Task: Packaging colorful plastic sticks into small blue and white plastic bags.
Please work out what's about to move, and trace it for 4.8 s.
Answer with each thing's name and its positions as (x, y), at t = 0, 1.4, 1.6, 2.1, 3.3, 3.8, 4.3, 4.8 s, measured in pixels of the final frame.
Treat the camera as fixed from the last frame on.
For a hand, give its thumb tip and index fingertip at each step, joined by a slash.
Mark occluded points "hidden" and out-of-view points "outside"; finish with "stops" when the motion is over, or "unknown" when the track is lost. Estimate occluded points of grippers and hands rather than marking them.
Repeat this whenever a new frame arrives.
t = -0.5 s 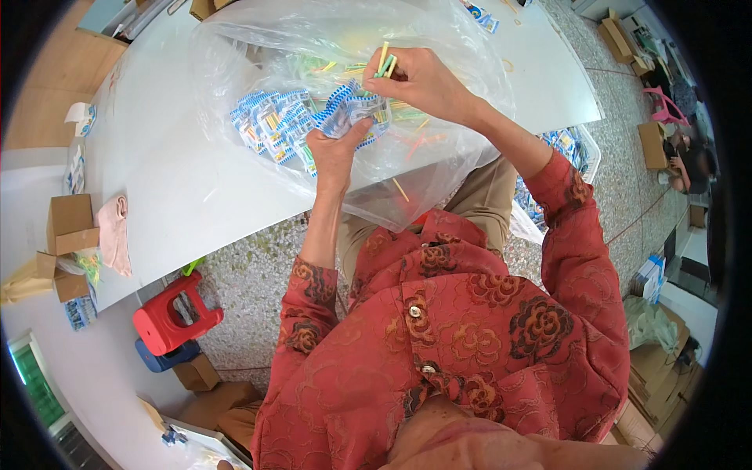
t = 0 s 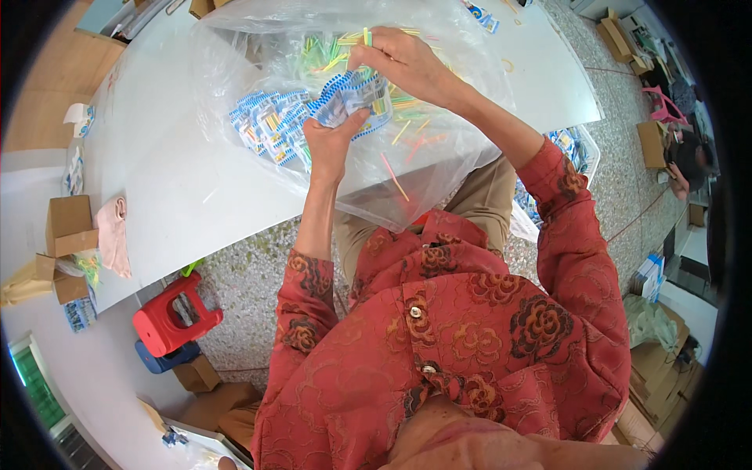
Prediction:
stack of empty blue and white bags: (343, 106) (319, 126) (348, 130) (342, 140) (327, 170) (357, 172) stops
small blue and white plastic bag: (369, 92) (376, 84) (366, 93) (338, 103) (337, 135) (362, 136) (357, 141) (352, 134)
bunch of green and yellow sticks: (368, 42) (377, 90) hidden hidden hidden hidden hidden hidden
pink plastic stick: hidden hidden hidden hidden (406, 100) (365, 101) (360, 112) (356, 101)
yellow plastic stick: hidden hidden hidden hidden hidden (374, 97) (375, 107) (395, 103)
left hand: (365, 113)/(357, 95) (329, 128)/(317, 115) (359, 137)/(349, 121) (349, 144)/(341, 134) (341, 167)/(337, 163) (358, 170)/(354, 165) (348, 176)/(351, 160) (353, 172)/(352, 160)
right hand: (356, 60)/(356, 63) (385, 66)/(379, 65) (374, 79)/(365, 79) (364, 113)/(353, 101) (393, 108)/(393, 109) (371, 108)/(368, 108) (370, 120)/(365, 115) (358, 108)/(345, 109)

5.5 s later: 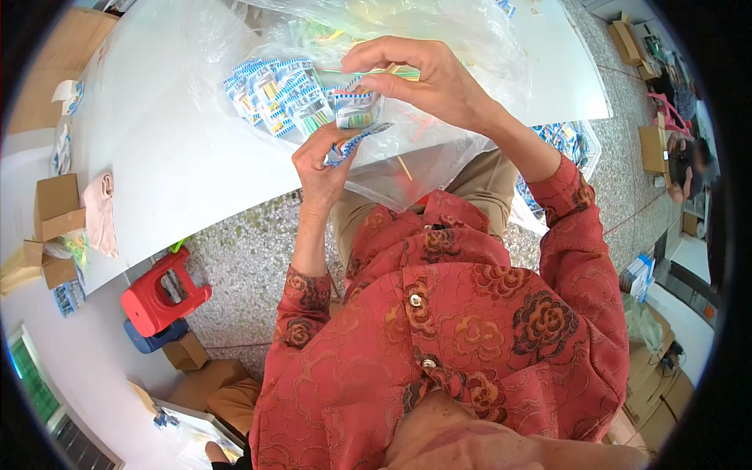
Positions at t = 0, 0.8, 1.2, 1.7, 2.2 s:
stack of empty blue and white bags: (354, 142) (349, 141) (349, 141) (351, 141) (337, 141)
yellow plastic stick: (389, 69) (372, 76) (368, 88) (370, 82) hidden
right hand: (369, 83)/(350, 68) (376, 62)/(382, 60) (371, 71)/(375, 67) (378, 69)/(375, 53) (373, 81)/(352, 53)

